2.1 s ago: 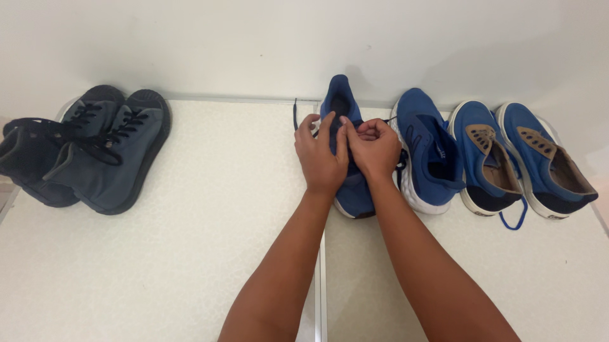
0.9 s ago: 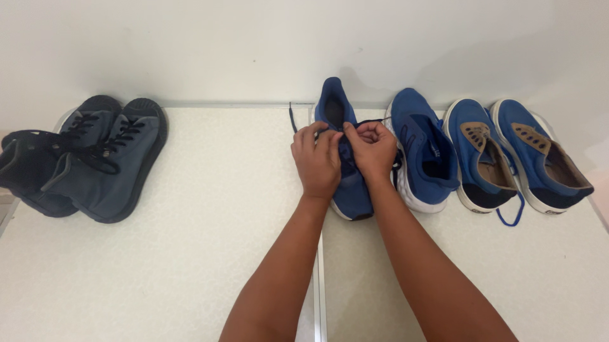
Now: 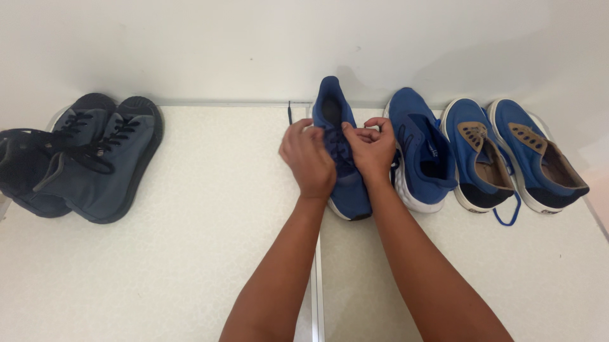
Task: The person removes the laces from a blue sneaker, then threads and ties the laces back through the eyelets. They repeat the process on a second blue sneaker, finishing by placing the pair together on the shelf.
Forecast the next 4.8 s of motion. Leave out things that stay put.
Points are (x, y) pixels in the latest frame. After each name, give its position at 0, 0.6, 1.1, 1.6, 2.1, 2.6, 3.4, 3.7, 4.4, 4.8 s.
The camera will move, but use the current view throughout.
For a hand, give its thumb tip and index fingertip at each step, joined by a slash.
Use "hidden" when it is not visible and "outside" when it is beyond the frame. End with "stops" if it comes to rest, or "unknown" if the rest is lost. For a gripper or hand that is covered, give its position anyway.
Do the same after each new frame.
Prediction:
dark navy shoelace: (339, 146) (341, 149) (328, 136) (340, 143) (345, 142) (339, 139) (340, 139) (346, 142) (343, 141) (354, 137)
left hand: (319, 135)/(319, 130) (335, 136)/(334, 130) (335, 140)/(325, 158) (338, 134)/(317, 124) (340, 132)/(317, 128) (338, 133)/(320, 128) (341, 135)/(319, 125) (337, 134)/(318, 126) (333, 134)/(321, 130) (333, 135)/(319, 124)
right hand: (345, 124)/(366, 124) (345, 127)/(346, 125) (346, 126)/(346, 120) (352, 126)/(346, 129) (356, 122)/(353, 121) (338, 125)/(340, 124) (341, 128)/(340, 124) (354, 114)/(351, 116) (341, 116)/(344, 117) (403, 101)/(405, 103)

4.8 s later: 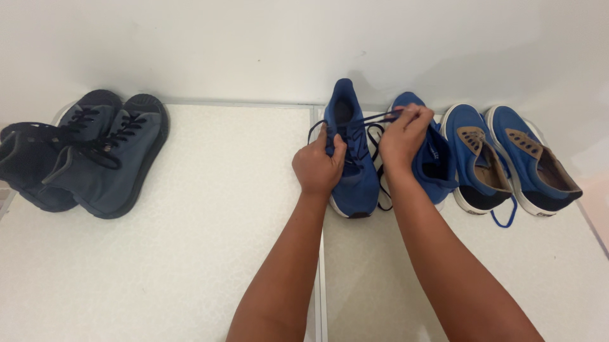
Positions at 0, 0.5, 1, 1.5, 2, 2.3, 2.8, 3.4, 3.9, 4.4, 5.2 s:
dark navy shoelace: (358, 139) (347, 154) (353, 145) (350, 147) (349, 147) (348, 146) (351, 149) (351, 150) (353, 153) (346, 150) (357, 151)
left hand: (338, 136)/(325, 126) (338, 135)/(324, 124) (332, 132)/(323, 124) (345, 136)/(337, 117) (341, 137)/(340, 132) (327, 137)/(327, 135) (350, 141)/(348, 131) (337, 136)/(333, 122) (351, 140)/(351, 135) (320, 135)/(320, 132) (350, 128)/(350, 124)
right hand: (408, 104)/(409, 106) (338, 130)/(336, 123) (375, 114)/(365, 104) (349, 125)/(362, 131) (361, 130)/(359, 132) (366, 128)/(363, 135) (359, 132)/(357, 141) (362, 133)/(361, 141) (360, 133)/(358, 140) (362, 132)/(361, 141) (366, 129)/(362, 141)

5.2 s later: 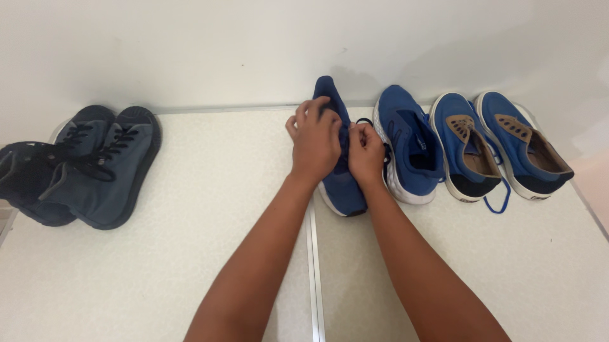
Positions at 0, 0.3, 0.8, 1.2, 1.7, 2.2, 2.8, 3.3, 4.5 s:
dark navy shoelace: (344, 146) (332, 142) (339, 149) (338, 145) (320, 140) (340, 142) (334, 142) (334, 143) (352, 138)
left hand: (335, 124)/(334, 120) (286, 117)/(286, 115) (334, 132)/(322, 123) (332, 138)/(320, 136) (328, 138)/(310, 130) (329, 139)/(310, 126) (333, 140)/(311, 125) (328, 141)/(307, 121) (323, 137)/(310, 123)
right hand: (352, 125)/(349, 136) (353, 124)/(351, 136) (351, 125)/(350, 133) (353, 125)/(353, 120) (333, 133)/(330, 131) (362, 123)/(358, 126) (343, 125)/(343, 126) (341, 122)/(340, 114) (351, 120)/(371, 106)

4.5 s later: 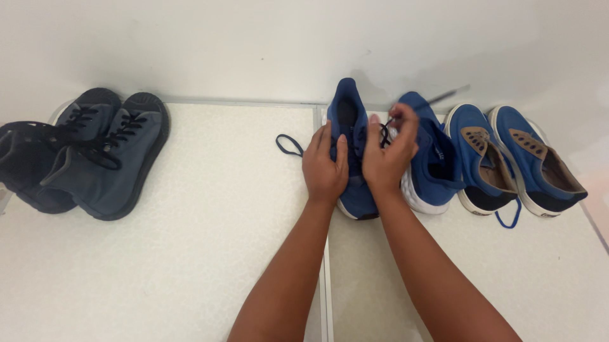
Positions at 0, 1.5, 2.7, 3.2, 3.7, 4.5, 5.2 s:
dark navy shoelace: (371, 140) (363, 150) (367, 150) (377, 154) (369, 154) (368, 154) (364, 151)
left hand: (341, 137)/(328, 121) (332, 134)/(322, 120) (346, 138)/(350, 135) (366, 127)/(361, 122) (362, 141)/(360, 138) (358, 136)/(362, 127) (333, 109)/(331, 105)
right hand: (371, 122)/(393, 109) (389, 150)/(400, 138) (367, 130)/(370, 137) (371, 128)/(372, 138) stops

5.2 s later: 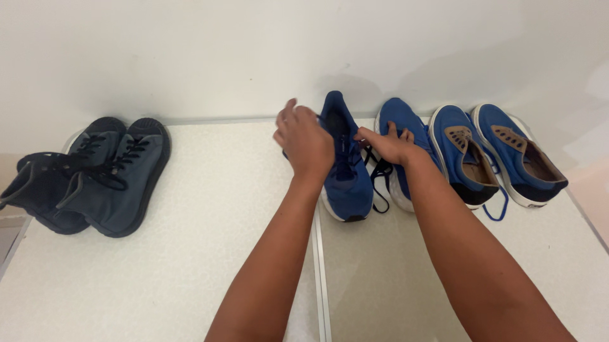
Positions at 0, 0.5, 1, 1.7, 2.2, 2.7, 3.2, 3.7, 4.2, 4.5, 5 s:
dark navy shoelace: (346, 155) (358, 156) (354, 158) (350, 153) (344, 155) (348, 152) (343, 152) (312, 159) (318, 153) (321, 153) (342, 151)
left hand: (314, 119)/(313, 116) (350, 146)/(348, 140) (339, 135)/(336, 131) (322, 125)/(322, 126) (343, 141)/(343, 134) (339, 146)/(337, 139) (341, 149)/(336, 140) (255, 155)/(255, 152) (326, 154)/(321, 153) (333, 158)/(324, 160) (335, 156)/(317, 157)
right hand: (356, 136)/(359, 141) (356, 132)/(361, 135) (355, 135)/(358, 140) (356, 135)/(356, 139) (346, 135)/(361, 121) (345, 151)/(352, 136) (344, 151)/(351, 137) (355, 150)/(357, 135) (337, 153)/(335, 146) (340, 150)/(340, 148) (375, 147)/(370, 149)

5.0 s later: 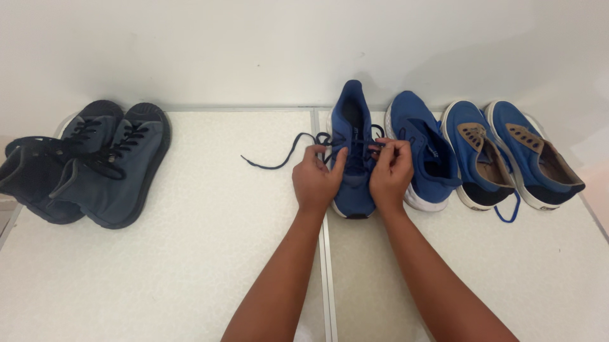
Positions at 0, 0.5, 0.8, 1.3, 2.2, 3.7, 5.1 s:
dark navy shoelace: (352, 146) (341, 145) (340, 145) (340, 146) (333, 146) (339, 149) (335, 146)
left hand: (345, 151)/(325, 152) (345, 151)/(325, 138) (344, 150)/(331, 145) (349, 160)/(329, 148) (342, 159)/(317, 138) (337, 155)/(325, 144) (338, 153)/(326, 141)
right hand: (387, 143)/(381, 145) (351, 145)/(355, 141) (355, 146)/(355, 141) (358, 144)/(358, 143) (346, 144)/(347, 140) (352, 151)/(361, 152) (344, 150)/(338, 138)

